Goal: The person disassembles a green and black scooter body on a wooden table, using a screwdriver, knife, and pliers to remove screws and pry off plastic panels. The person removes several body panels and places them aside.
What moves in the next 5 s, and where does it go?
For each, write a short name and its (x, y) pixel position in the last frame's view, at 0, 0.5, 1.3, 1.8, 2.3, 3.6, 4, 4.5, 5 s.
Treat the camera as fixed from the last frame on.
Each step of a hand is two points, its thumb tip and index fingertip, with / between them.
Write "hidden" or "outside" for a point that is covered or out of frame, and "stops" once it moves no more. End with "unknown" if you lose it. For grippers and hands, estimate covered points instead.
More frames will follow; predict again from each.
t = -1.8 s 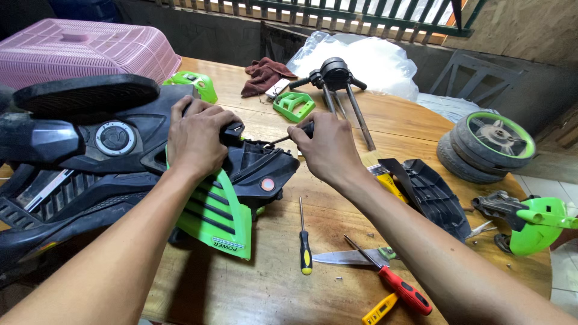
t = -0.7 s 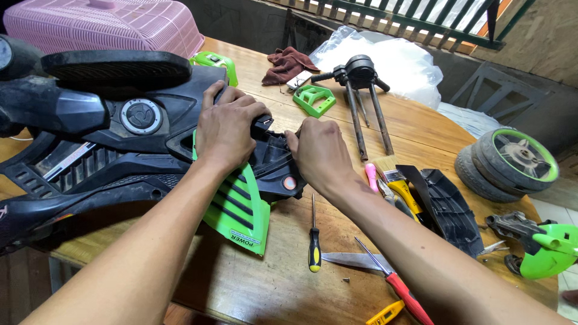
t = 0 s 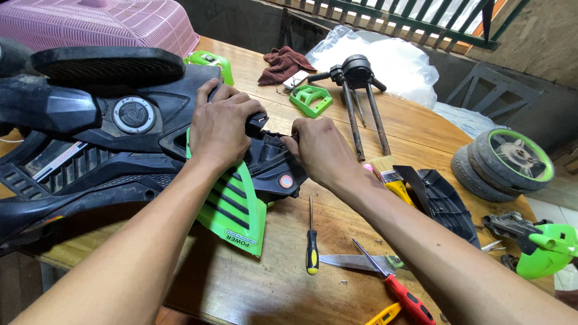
left hand: (243, 133)/(262, 115) (242, 134)/(261, 116) (242, 128)/(263, 115) (243, 127)/(262, 113) (243, 128)/(262, 113) (244, 129)/(262, 114) (246, 128)/(265, 114) (250, 130)/(266, 119) (253, 108)/(260, 111)
right hand: (284, 141)/(298, 141) (284, 147)/(288, 142) (294, 140)/(305, 155) (286, 139)/(300, 143) (288, 149)/(301, 149) (294, 151)/(303, 151) (296, 142)/(293, 157) (296, 152)/(305, 156) (291, 140)/(300, 146)

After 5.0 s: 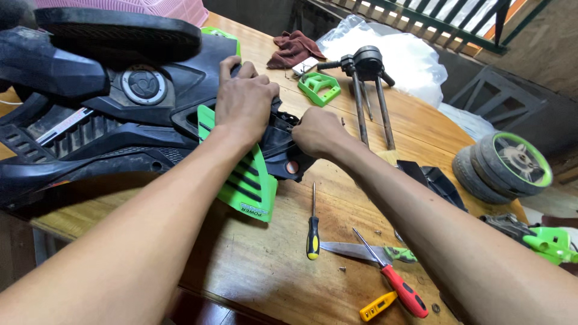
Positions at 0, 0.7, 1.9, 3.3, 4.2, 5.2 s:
green and black scooter body: (148, 112) (153, 105) (160, 114) (165, 125) stops
small black screwdriver: hidden hidden (348, 176) (318, 204) stops
yellow voltage tester pen: (378, 306) (378, 306) (378, 306) (378, 306) (378, 306) (396, 209)
left hand: (265, 94)/(272, 98) (267, 104)/(268, 91) (280, 118)/(280, 100) (283, 134)/(296, 120) (282, 141)/(300, 115) (282, 144)/(299, 117)
right hand: (300, 130)/(309, 137) (297, 122)/(315, 123) (350, 175)/(346, 179) (362, 210)/(374, 189) (376, 262)/(379, 253) (379, 204)/(389, 187)

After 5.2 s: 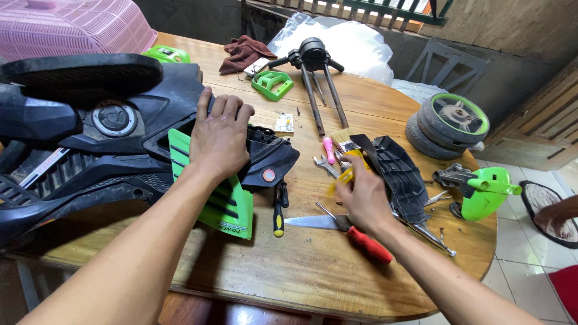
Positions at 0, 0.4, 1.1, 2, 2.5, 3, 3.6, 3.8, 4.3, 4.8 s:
yellow voltage tester pen: (343, 179) (314, 124) (282, 121) (267, 121) (268, 123) (267, 125) (267, 126) (266, 126) (264, 125) (259, 127)
left hand: (238, 141)/(249, 113) (239, 144)/(247, 111) (235, 132)/(246, 108) (235, 130)/(244, 107) (236, 130)/(244, 109) (236, 129)/(244, 107) (236, 131)/(244, 108) stops
right hand: (338, 180)/(344, 164) (319, 115)/(321, 121) (286, 110)/(293, 114) (266, 116)/(275, 113) (268, 122)/(275, 117) (268, 125)/(274, 119) (272, 124)/(273, 118) (270, 124)/(270, 119) (268, 123)/(270, 122) (268, 126)/(268, 126)

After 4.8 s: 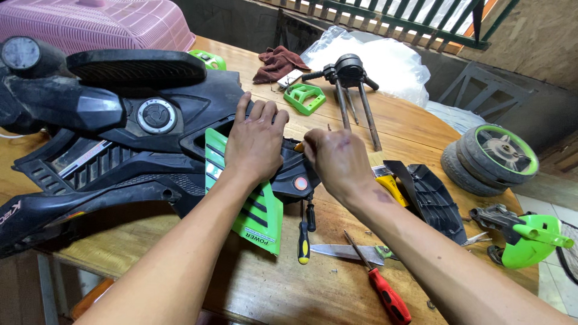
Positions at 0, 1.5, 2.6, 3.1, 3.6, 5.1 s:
right hand: (308, 142)/(306, 142) (297, 141)/(306, 143) (308, 143)/(316, 143) (302, 138)/(315, 144) (302, 137)/(315, 145) (301, 134)/(316, 150)

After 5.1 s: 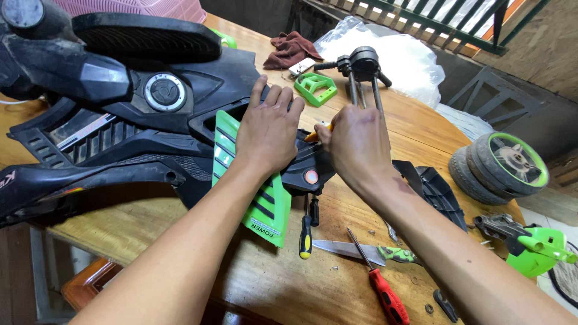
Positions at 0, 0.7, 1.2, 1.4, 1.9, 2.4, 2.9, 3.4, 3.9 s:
yellow voltage tester pen: (321, 133) (319, 134) (323, 136) (323, 135) (329, 134) (329, 130) (328, 131) (332, 129) (344, 131)
right hand: (318, 125)/(332, 143) (328, 131)/(325, 125) (333, 134)/(330, 126) (332, 135)/(327, 126) (330, 135)/(329, 124) (330, 135)/(330, 121) (327, 136)/(328, 129) (323, 131)/(332, 122) (329, 124)/(341, 122)

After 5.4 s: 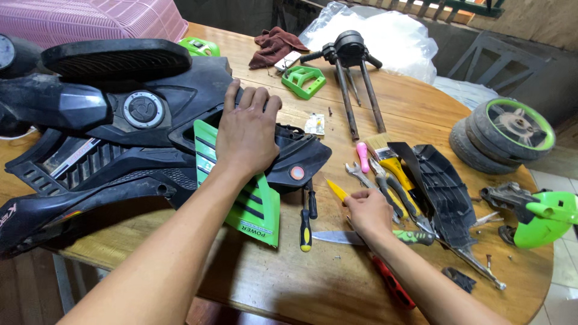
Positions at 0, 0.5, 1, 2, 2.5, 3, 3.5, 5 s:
green and black scooter body: (150, 135) (150, 135) (150, 135) (150, 135) (150, 135) (158, 145) stops
yellow voltage tester pen: (342, 195) (337, 206) (337, 206) (337, 206) (337, 206) (337, 206) (337, 206) hidden
black and yellow screwdriver: (305, 216) (305, 216) (305, 216) (305, 216) (312, 217) (361, 172) (348, 148) (316, 135)
right hand: (347, 199)/(353, 199) (354, 202)/(359, 197) (331, 183)/(337, 175) (306, 220)/(322, 221) (315, 216)/(326, 231) (364, 174)/(373, 180) (350, 144)/(366, 149) (301, 133)/(322, 135)

